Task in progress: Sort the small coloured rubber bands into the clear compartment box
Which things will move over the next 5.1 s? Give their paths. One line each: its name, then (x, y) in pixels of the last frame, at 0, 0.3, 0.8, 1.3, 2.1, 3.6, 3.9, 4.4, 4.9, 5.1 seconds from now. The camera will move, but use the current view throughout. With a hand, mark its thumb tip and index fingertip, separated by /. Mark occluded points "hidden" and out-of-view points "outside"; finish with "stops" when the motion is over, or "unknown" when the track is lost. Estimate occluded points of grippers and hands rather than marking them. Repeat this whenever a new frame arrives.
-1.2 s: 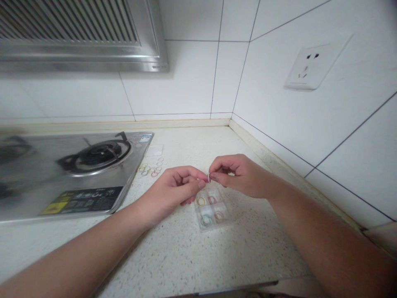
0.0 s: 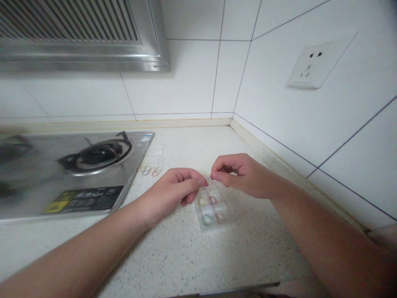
pink rubber band: (207, 182) (207, 182) (208, 181) (213, 196) hidden hidden hidden hidden hidden hidden
pale green rubber band: hidden hidden hidden hidden hidden hidden hidden (191, 170) (200, 176) (202, 172)
left hand: (207, 180)/(206, 192) (206, 181)/(205, 191) (206, 179)/(203, 187) (206, 181)/(205, 186) (180, 166)/(182, 167) (155, 164)/(156, 166) (155, 163)/(154, 163) (194, 167)/(189, 175) (204, 171)/(199, 180) (202, 170)/(198, 178)
right hand: (211, 176)/(214, 182) (211, 177)/(214, 181) (210, 180)/(213, 183) (220, 194)/(220, 196) (221, 174)/(223, 177) (220, 171)/(220, 174) (220, 171)/(221, 174) (209, 171)/(206, 169) (205, 176)/(206, 180) (206, 174)/(208, 178)

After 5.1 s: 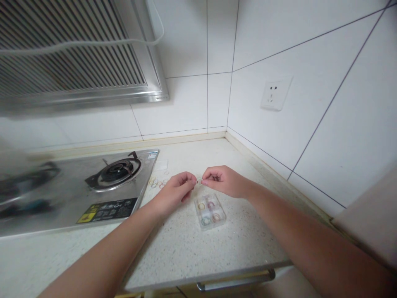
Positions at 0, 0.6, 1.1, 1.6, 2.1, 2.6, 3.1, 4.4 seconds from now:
left hand: (198, 180)/(196, 187) (201, 183)/(196, 188) (202, 185)/(197, 189) (202, 184)/(198, 191) (201, 182)/(200, 196) (202, 185)/(200, 194) (203, 188)/(199, 195) (201, 184)/(198, 192)

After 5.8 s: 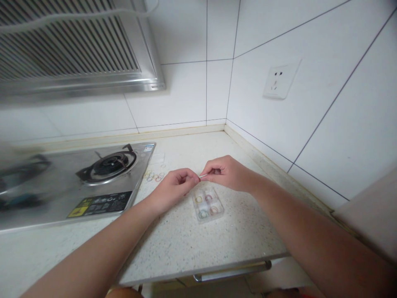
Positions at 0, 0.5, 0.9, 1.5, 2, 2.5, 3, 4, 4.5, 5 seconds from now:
pale green rubber band: (202, 175) (200, 174) (199, 176) (194, 176) (191, 177) (195, 177) (199, 176) stops

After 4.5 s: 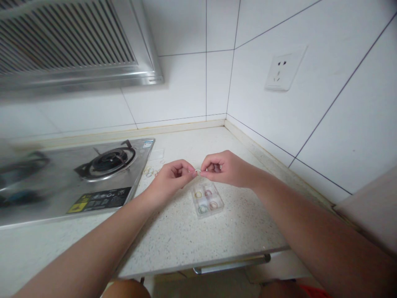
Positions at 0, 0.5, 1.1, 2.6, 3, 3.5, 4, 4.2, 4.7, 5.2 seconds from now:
pale green rubber band: (198, 171) (198, 173) (199, 173) (203, 201) (202, 208) stops
right hand: (201, 176)/(205, 176) (201, 179)/(206, 178) (201, 176)/(205, 176) (206, 200)/(208, 201) (207, 209)/(209, 212) (205, 208)/(210, 211) (205, 206)/(208, 209) (206, 212)/(206, 215) (208, 211)/(220, 217) (209, 206)/(212, 215)

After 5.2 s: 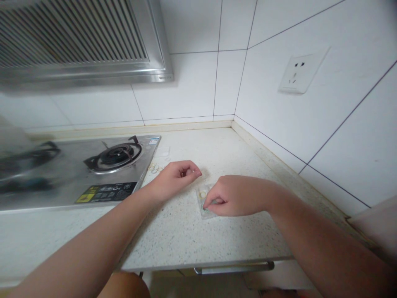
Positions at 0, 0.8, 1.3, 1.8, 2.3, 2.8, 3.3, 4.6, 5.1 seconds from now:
pale orange rubber band: hidden hidden hidden hidden hidden (177, 161) (206, 181) (203, 180) (207, 175)
left hand: (201, 174)/(200, 178) (162, 164)/(162, 164) (164, 169)/(164, 170) (163, 166)/(165, 167) (162, 164)/(163, 165) (177, 163)/(177, 164) (206, 181)/(204, 183) (209, 178)/(208, 183) (205, 174)/(204, 178)
right hand: (215, 208)/(216, 217) (220, 168)/(215, 170) (216, 172)/(217, 174) (214, 183)/(215, 184) (215, 182)/(216, 184) (215, 184)/(219, 188) (215, 183)/(223, 186) (217, 174)/(222, 178) (211, 172)/(212, 174)

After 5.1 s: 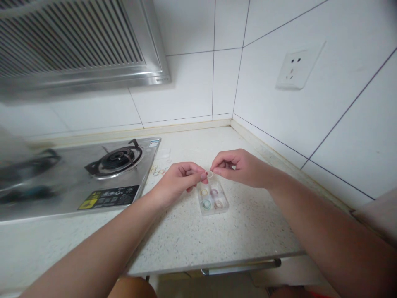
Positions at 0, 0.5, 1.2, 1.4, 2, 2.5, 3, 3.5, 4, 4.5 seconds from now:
right hand: (213, 171)/(214, 173) (212, 175)/(213, 176) (213, 178)/(210, 175) (212, 180)/(208, 172) (214, 178)/(212, 175) (213, 179)/(211, 173) (213, 175)/(213, 176) (213, 176)/(214, 176) (213, 176)/(214, 178) (212, 171)/(215, 176)

